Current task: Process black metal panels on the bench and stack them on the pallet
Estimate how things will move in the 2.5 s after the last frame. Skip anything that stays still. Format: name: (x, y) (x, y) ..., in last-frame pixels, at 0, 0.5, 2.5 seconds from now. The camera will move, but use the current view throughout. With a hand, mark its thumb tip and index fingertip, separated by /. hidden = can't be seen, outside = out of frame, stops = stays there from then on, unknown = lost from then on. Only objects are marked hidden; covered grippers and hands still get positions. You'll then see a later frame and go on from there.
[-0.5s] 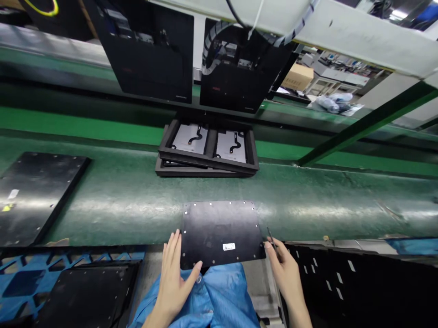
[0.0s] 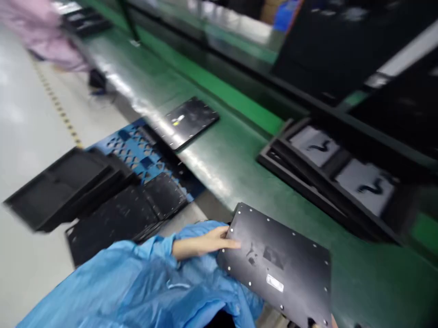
black metal panel with white label: (277, 264) (183, 201) (161, 190)
short black flex cable: (294, 276) (249, 207) hidden
left hand: (240, 246)/(242, 238) (157, 227)/(166, 219) (182, 203)/(187, 194)

